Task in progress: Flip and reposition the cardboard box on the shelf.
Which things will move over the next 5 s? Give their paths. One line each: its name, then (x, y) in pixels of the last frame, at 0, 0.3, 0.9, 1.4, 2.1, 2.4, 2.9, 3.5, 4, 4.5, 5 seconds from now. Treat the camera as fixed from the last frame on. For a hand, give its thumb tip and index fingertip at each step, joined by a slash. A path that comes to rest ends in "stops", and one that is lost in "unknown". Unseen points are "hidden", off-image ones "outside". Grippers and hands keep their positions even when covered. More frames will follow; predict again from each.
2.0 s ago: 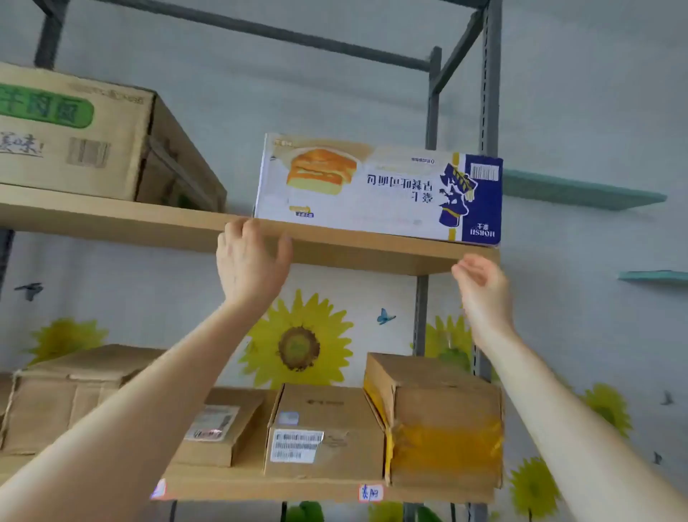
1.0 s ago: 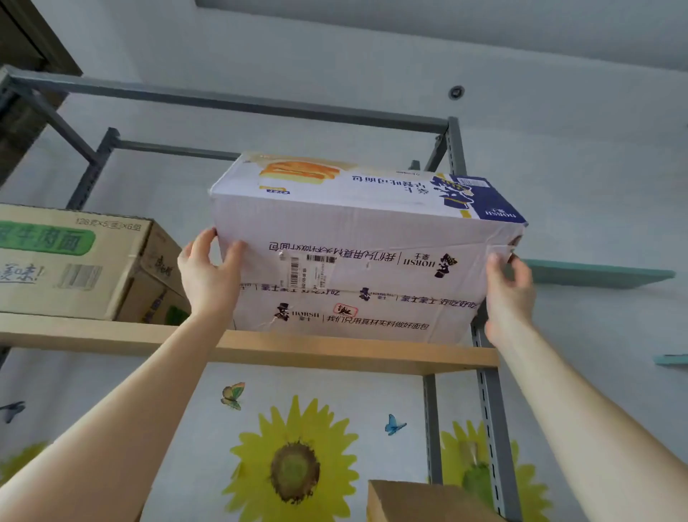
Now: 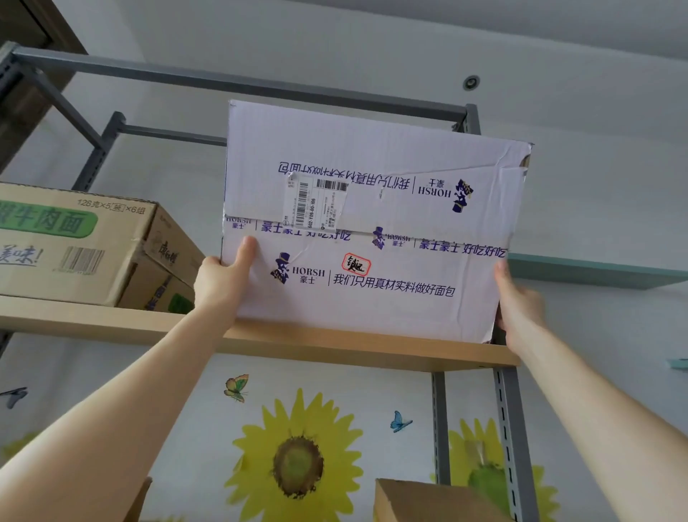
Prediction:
white and blue toast bread carton: (371, 224) (371, 215) (365, 243) (367, 276) (374, 282) (378, 286) (416, 288) stops
large brown instant noodle carton with green label: (86, 250) (86, 250) (86, 250) (86, 250) (86, 250) (86, 250) (86, 250) (86, 250) (77, 238) outside outside
left hand: (248, 235)/(236, 263) (242, 219)/(236, 254) (247, 250)/(241, 243) (257, 245)/(234, 222) (300, 299)/(258, 276) (297, 303)/(259, 276) (147, 318)/(142, 294) outside outside outside outside
right hand: (497, 258)/(494, 294) (498, 261)/(487, 280) (472, 291)/(474, 293) (492, 282)/(500, 260) (504, 305)/(513, 285) (499, 319)/(509, 301) (253, 344)/(272, 321) (91, 260)/(132, 250) (95, 240)/(136, 237) outside/(9, 170) outside

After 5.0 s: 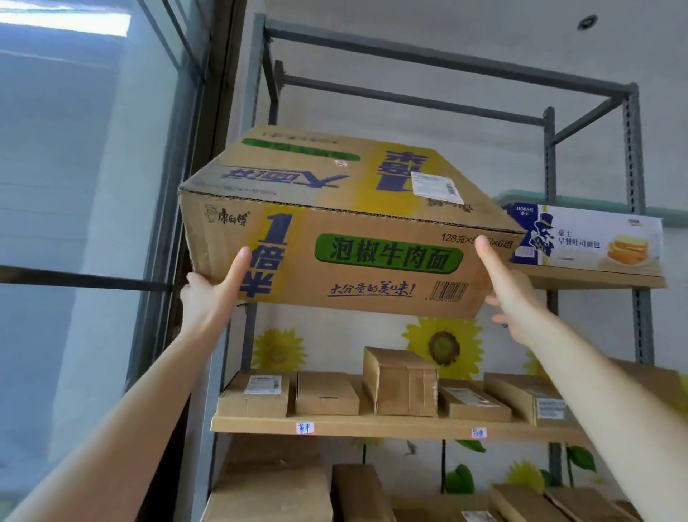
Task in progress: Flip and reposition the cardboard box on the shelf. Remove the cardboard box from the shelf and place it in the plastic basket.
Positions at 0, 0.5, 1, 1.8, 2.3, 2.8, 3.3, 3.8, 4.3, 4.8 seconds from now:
large brown instant noodle carton with green label: (346, 221) (347, 241) (348, 249) (352, 211) (343, 200) (342, 206) (339, 236) stops
flat cardboard box with white label and handwriting: (256, 394) (256, 394) (256, 394) (256, 394) (256, 394) (256, 394) (256, 394) (258, 396) (268, 368) (259, 396)
left hand: (247, 250)/(212, 268) (201, 348)/(179, 326) (204, 372)/(174, 349) (234, 215)/(196, 193) (239, 218)/(227, 211) (246, 225)/(242, 227) (253, 340)/(242, 331) (230, 390)/(224, 409) (226, 414)/(220, 398) (228, 390)/(223, 400)
right hand: (479, 236)/(484, 262) (500, 345)/(499, 345) (498, 364)/(499, 364) (466, 240)/(490, 223) (434, 225)/(448, 211) (414, 243)/(434, 231) (334, 342)/(336, 332) (278, 393)/(291, 410) (283, 427)/(290, 414) (281, 393)/(288, 413)

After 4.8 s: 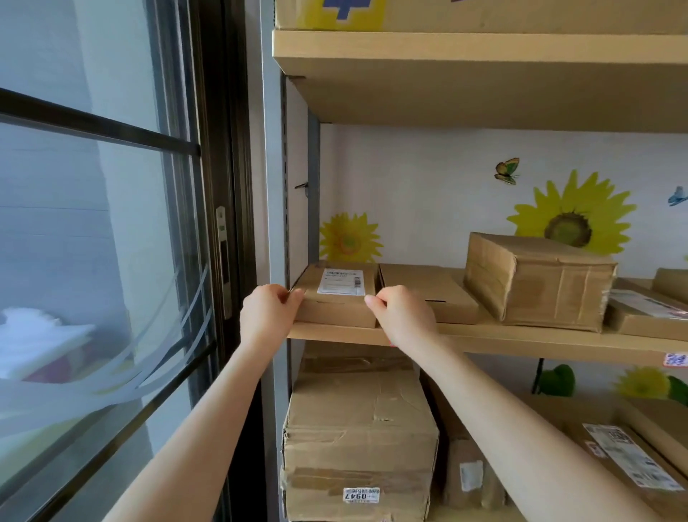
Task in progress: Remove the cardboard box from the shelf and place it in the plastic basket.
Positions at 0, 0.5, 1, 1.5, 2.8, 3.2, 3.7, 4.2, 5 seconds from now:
flat cardboard box with white label and handwriting: (337, 294) (319, 292) stops
flat cardboard box with red-stamped label and small sticker: (432, 291) (422, 291) (431, 255) (456, 252) hidden hidden hidden hidden hidden
left hand: (297, 286)/(292, 297) (405, 290)/(380, 292) (423, 245)/(400, 238) (420, 282)/(396, 253) unknown
right hand: (367, 291)/(381, 317) (444, 291)/(439, 297) (460, 276)/(448, 275) (485, 258)/(483, 258) unknown

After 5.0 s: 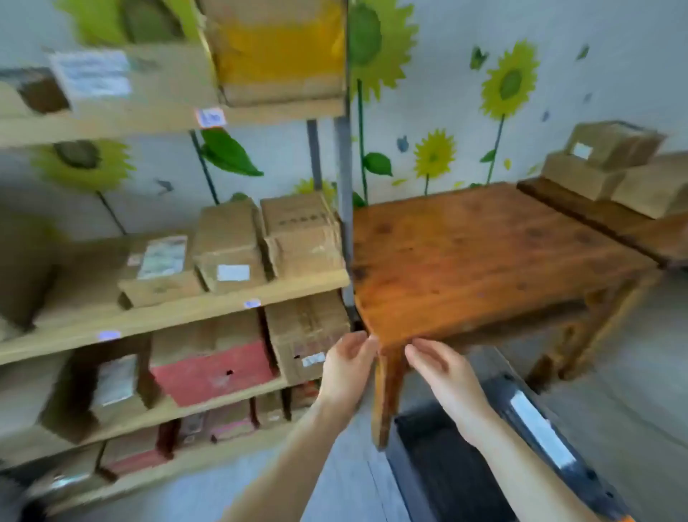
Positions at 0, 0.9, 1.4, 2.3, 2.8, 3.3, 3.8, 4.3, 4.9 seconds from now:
flat cardboard box with red-stamped label: outside outside outside outside outside outside outside (162, 214) outside
left hand: (373, 335)/(380, 340) outside outside outside outside outside outside (97, 254)/(71, 251) outside
right hand: (405, 349)/(407, 346) outside outside outside outside outside/(45, 74) outside (199, 291)/(203, 265) outside

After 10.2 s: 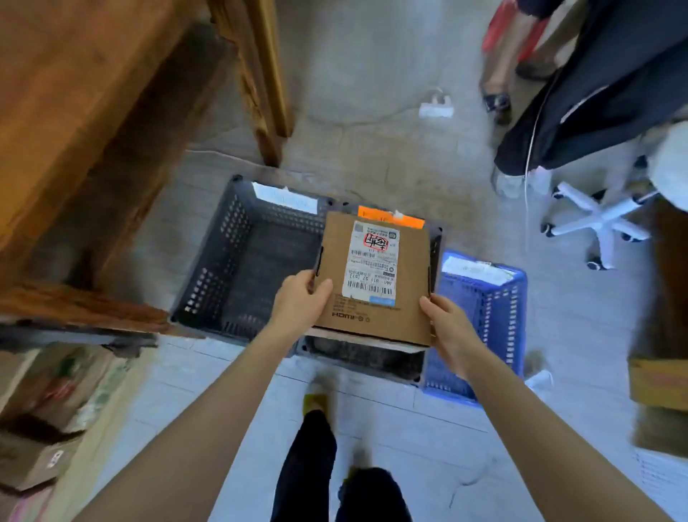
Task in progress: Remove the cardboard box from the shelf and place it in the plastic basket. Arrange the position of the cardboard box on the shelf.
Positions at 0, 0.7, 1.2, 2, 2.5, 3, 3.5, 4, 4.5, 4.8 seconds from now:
square Xiaomi cardboard box with barcode stickers: (373, 280) (353, 323) (342, 320) (342, 320) hidden hidden hidden hidden hidden hidden
left hand: (328, 275)/(325, 278) (333, 323)/(327, 322) (333, 309)/(328, 311) outside unknown
right hand: (418, 299)/(411, 297) (372, 334)/(368, 334) (365, 315)/(365, 316) outside unknown

